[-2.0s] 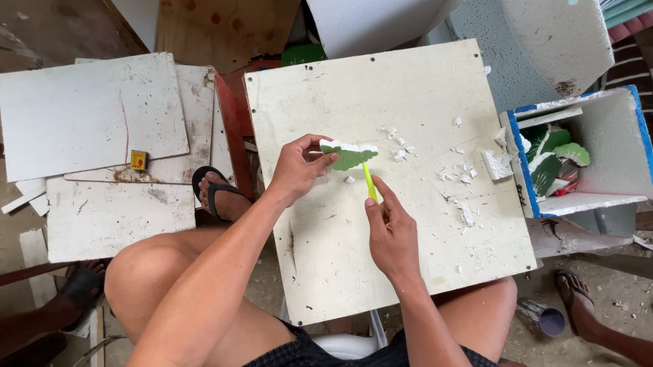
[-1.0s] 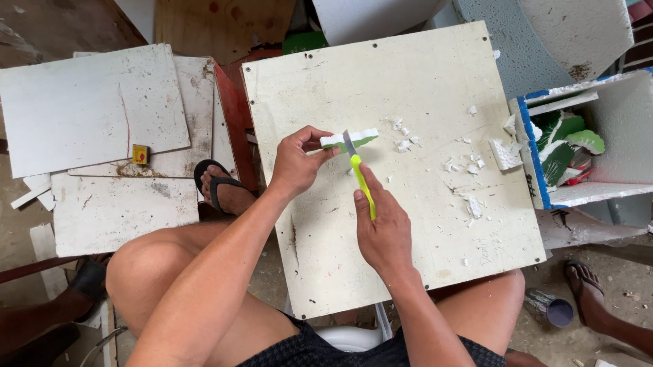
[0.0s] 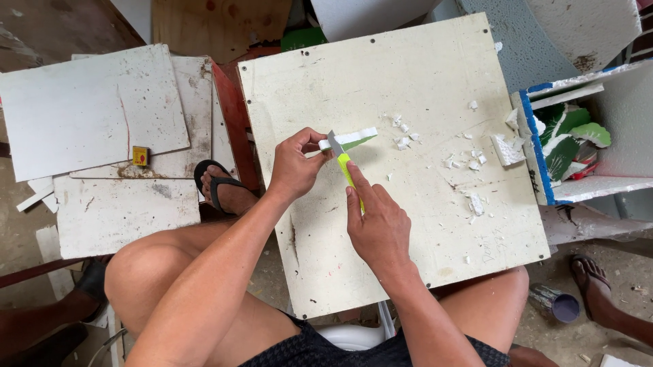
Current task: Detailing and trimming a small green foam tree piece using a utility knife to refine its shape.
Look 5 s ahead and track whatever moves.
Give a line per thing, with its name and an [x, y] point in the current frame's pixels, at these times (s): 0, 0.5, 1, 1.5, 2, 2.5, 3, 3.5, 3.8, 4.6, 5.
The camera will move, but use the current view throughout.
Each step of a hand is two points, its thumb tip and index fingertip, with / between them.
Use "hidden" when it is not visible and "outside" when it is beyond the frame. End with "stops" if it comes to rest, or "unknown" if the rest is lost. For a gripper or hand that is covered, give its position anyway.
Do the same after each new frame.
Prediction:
green foam tree piece: [348, 140] [347, 139] [346, 139] [342, 139] [364, 143] [421, 149] [363, 180] [343, 172] [350, 164] [330, 157] [328, 157]
yellow utility knife: [347, 171] [349, 169] [353, 169] [361, 175] [409, 160] [467, 152] [403, 165] [477, 171] [392, 160] [348, 190] [340, 190]
left hand: [333, 151]/[331, 145] [334, 153]/[328, 146] [334, 152]/[327, 146] [332, 150]/[323, 142] [353, 149]/[346, 126] [369, 168]/[369, 156] [362, 173]/[354, 145] [337, 169]/[333, 142] [336, 170]/[335, 155] [322, 173]/[311, 157] [320, 172]/[310, 155]
right hand: [352, 191]/[351, 167] [354, 182]/[350, 162] [358, 181]/[353, 164] [377, 174]/[360, 166] [384, 162]/[392, 168] [429, 168]/[445, 171] [381, 193]/[394, 188] [440, 168]/[446, 174] [360, 174]/[380, 176] [351, 214]/[354, 185] [345, 212]/[345, 184]

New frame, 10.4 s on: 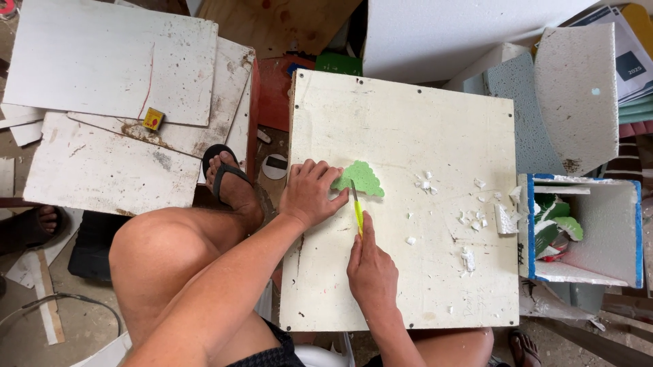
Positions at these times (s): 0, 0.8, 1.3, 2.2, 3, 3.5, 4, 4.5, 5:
yellow utility knife: [359, 216] [362, 213] [358, 211] [383, 232] [355, 215] [357, 212] stops
right hand: [355, 241]/[366, 214] [359, 236]/[367, 209] [356, 234]/[365, 206] [386, 251]/[375, 240] [356, 231]/[357, 207] [360, 230]/[358, 203] stops

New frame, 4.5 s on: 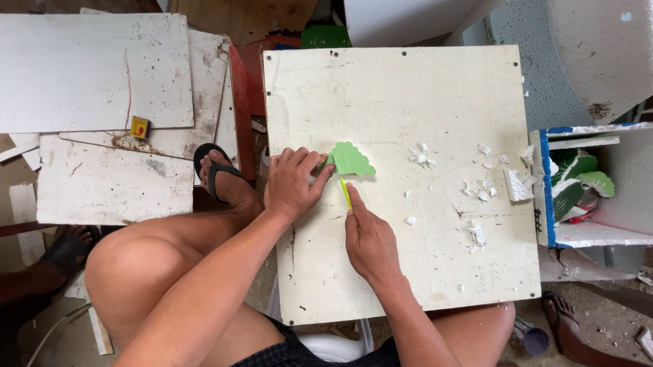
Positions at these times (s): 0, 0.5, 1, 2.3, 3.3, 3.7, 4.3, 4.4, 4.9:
yellow utility knife: [347, 196] [347, 197] [347, 202] [367, 207] [354, 200] [358, 203] [375, 210] [379, 207] [354, 205]
left hand: [332, 165]/[322, 166] [333, 165]/[321, 167] [333, 165]/[320, 167] [331, 167]/[323, 166] [334, 180]/[324, 166] stops
right hand: [354, 216]/[349, 189] [352, 219]/[349, 190] [355, 228]/[351, 199] [369, 229]/[373, 208] [354, 215]/[360, 198] [363, 218]/[365, 203] [374, 223]/[382, 203] [385, 218]/[372, 209] [357, 222]/[359, 195]

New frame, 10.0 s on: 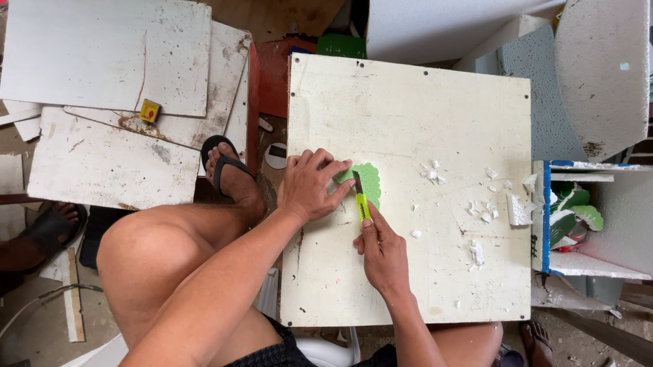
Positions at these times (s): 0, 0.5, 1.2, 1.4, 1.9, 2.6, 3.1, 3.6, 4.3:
yellow utility knife: [363, 209] [363, 208] [364, 203] [363, 202] [364, 203] [374, 207] [369, 207] [368, 206] [395, 209]
right hand: [370, 222]/[366, 207] [367, 221]/[366, 204] [366, 219]/[370, 200] [368, 218]/[370, 201] [368, 218]/[371, 203] [380, 220]/[380, 204] [374, 220]/[373, 203] [376, 216]/[373, 202] [395, 222]/[396, 210]

